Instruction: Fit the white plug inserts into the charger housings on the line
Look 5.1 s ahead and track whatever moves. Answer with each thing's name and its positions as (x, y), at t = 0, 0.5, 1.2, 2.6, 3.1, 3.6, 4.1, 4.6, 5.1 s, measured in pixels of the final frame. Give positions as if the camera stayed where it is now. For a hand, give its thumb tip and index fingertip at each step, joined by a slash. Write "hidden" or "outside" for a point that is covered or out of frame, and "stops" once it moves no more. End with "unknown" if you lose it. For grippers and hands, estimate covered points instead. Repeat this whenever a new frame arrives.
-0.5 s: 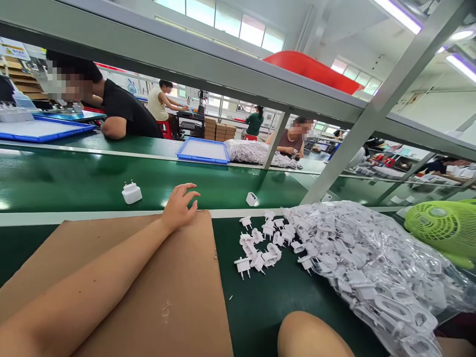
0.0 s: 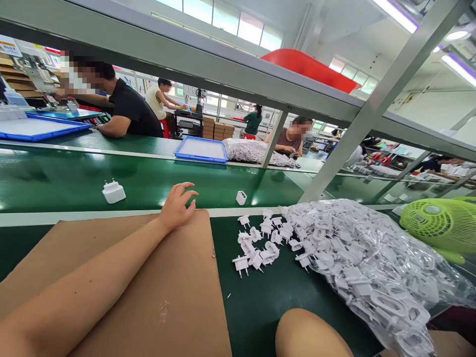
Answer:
white charger housing: (241, 198) (241, 198) (241, 198) (190, 196) (193, 197) (195, 250) (190, 257) (189, 265) (186, 264)
white plug insert: hidden hidden hidden (244, 226) (240, 226) (224, 243) (213, 247) (206, 256) (204, 257)
left hand: (193, 199)/(197, 195) (194, 198)/(196, 194) (232, 246)/(237, 242) (198, 201)/(190, 184) (198, 204)/(196, 188) (202, 263)/(203, 239) (202, 265)/(203, 253) (203, 270)/(199, 267) (202, 270)/(199, 267)

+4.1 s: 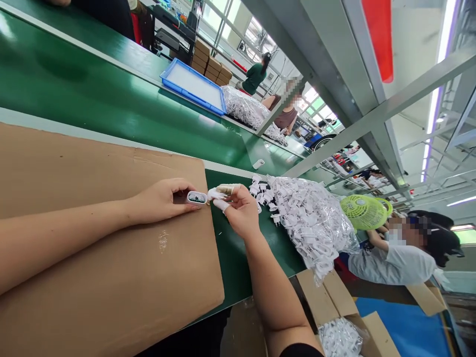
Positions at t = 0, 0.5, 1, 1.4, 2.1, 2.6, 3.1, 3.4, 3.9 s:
white charger housing: (196, 198) (189, 206) (184, 205) (192, 206) (199, 217) (203, 219) (217, 213) (220, 180) (290, 208)
white plug insert: (214, 194) (200, 202) (195, 203) (200, 202) (205, 212) (207, 214) (219, 206) (229, 173) (302, 192)
left hand: (201, 208)/(198, 199) (201, 212)/(194, 210) (200, 212)/(193, 210) (199, 212)/(197, 199) (200, 212)/(193, 207) (205, 212)/(200, 199) (204, 211)/(197, 203) (206, 175)/(194, 167) (224, 204)/(226, 168)
right hand: (213, 200)/(216, 190) (216, 208)/(205, 203) (214, 208)/(201, 207) (212, 206)/(205, 208) (214, 202)/(204, 205) (215, 202)/(204, 204) (253, 172)/(245, 169) (243, 177)/(237, 181) (224, 202)/(232, 170)

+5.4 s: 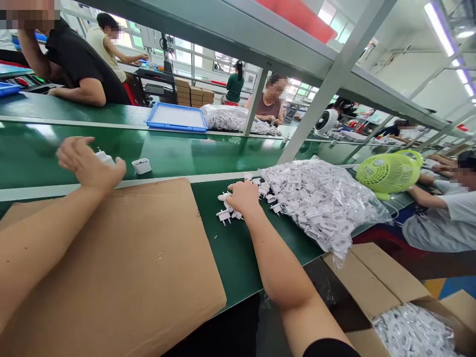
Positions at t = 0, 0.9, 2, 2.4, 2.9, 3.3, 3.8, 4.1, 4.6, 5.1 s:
white charger housing: (106, 162) outside outside outside outside outside outside hidden hidden hidden
white plug insert: (101, 155) (49, 161) (49, 161) (49, 161) (49, 161) (49, 161) (49, 161) hidden hidden hidden
white charger housing: (141, 166) (188, 218) (182, 221) (181, 217) (186, 219) (179, 219) (145, 169) (170, 170) (188, 195) (171, 172)
white plug insert: (226, 198) (193, 203) (167, 220) (168, 218) (173, 221) (168, 220) (140, 162) (162, 159) (181, 179) (165, 165)
left hand: (127, 161)/(101, 143) (194, 228)/(193, 212) (189, 224)/(184, 228) (187, 222)/(193, 210) (190, 224)/(191, 215) (190, 224)/(191, 216) (153, 172)/(146, 169) (176, 176)/(177, 172) (193, 201)/(199, 200) (182, 176)/(177, 172)
right hand: (225, 195)/(229, 192) (198, 200)/(203, 193) (198, 214)/(191, 217) (199, 212)/(192, 216) (199, 213)/(193, 217) (192, 207)/(194, 199) (225, 184)/(215, 184) (207, 193)/(203, 179) (204, 203)/(195, 183) (216, 193)/(219, 176)

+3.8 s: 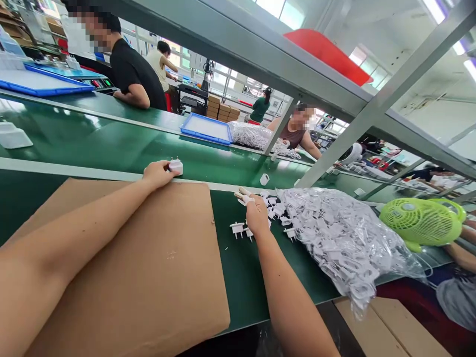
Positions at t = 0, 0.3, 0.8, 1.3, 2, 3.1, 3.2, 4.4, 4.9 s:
white charger housing: (176, 169) (201, 174) (218, 200) (201, 176) (173, 161) (144, 163) stops
white plug insert: (176, 162) (200, 163) (220, 185) (199, 168) (172, 156) (142, 156) stops
white charger housing: (264, 179) (264, 179) (264, 179) (264, 179) (264, 179) (205, 215) (202, 216) stops
white plug insert: hidden hidden hidden hidden (225, 208) (215, 208) (207, 212) stops
left hand: (181, 173)/(175, 168) (203, 180)/(202, 177) (218, 206)/(221, 207) (207, 181)/(201, 176) (185, 162)/(167, 145) (211, 226)/(212, 213) (209, 226)/(208, 215) (208, 223)/(204, 222) (206, 222)/(208, 214)
right hand: (246, 197)/(235, 195) (228, 201)/(227, 187) (226, 211)/(223, 190) (234, 203)/(239, 188) (228, 207)/(230, 200) (223, 212)/(218, 201) (217, 218)/(210, 207) (214, 213)/(207, 206) (220, 218)/(211, 219)

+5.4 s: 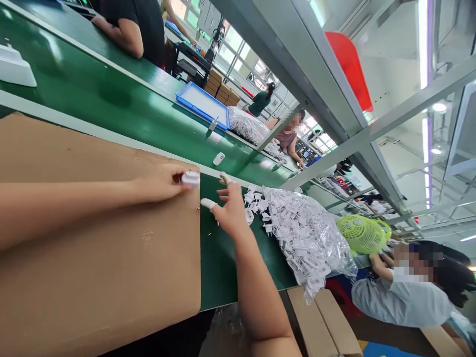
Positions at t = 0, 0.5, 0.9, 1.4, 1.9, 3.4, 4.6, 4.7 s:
white charger housing: (190, 179) (175, 131) (157, 128) stops
white plug insert: (191, 175) (176, 126) (159, 120) (159, 120) (159, 120) (159, 120) hidden hidden
white charger housing: (219, 159) (219, 159) (215, 151) (190, 197) (186, 199) (181, 205) stops
white plug insert: hidden (217, 206) (218, 194) (204, 195) (199, 197) (209, 196) (190, 204) (190, 203)
left hand: (193, 185)/(188, 182) (192, 139)/(168, 120) (213, 154)/(203, 149) (195, 206)/(191, 194) (194, 207)/(194, 200) (187, 218)/(187, 206) (187, 215)/(178, 215) (187, 215)/(179, 214)
right hand: (208, 203)/(212, 186) (223, 213)/(222, 204) (220, 200)/(221, 189) (213, 200)/(209, 192) (202, 197)/(201, 189) (210, 199)/(213, 186) (199, 211)/(187, 209) (200, 212)/(187, 212)

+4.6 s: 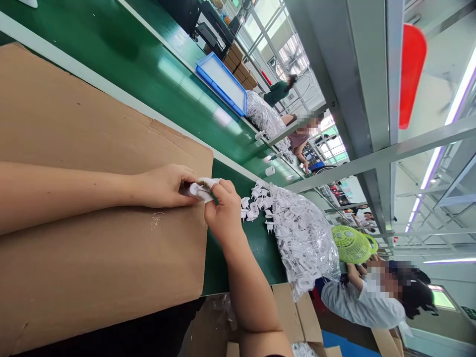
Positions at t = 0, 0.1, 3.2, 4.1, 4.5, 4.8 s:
white charger housing: (270, 171) (270, 171) (270, 171) (270, 171) (248, 137) (262, 177)
white plug insert: hidden hidden hidden (241, 189) (247, 176) (253, 177)
right hand: (212, 198)/(201, 195) (212, 200)/(201, 197) (241, 178)/(222, 181) (243, 197)/(243, 190) (246, 182)/(249, 174) (257, 179)/(253, 175)

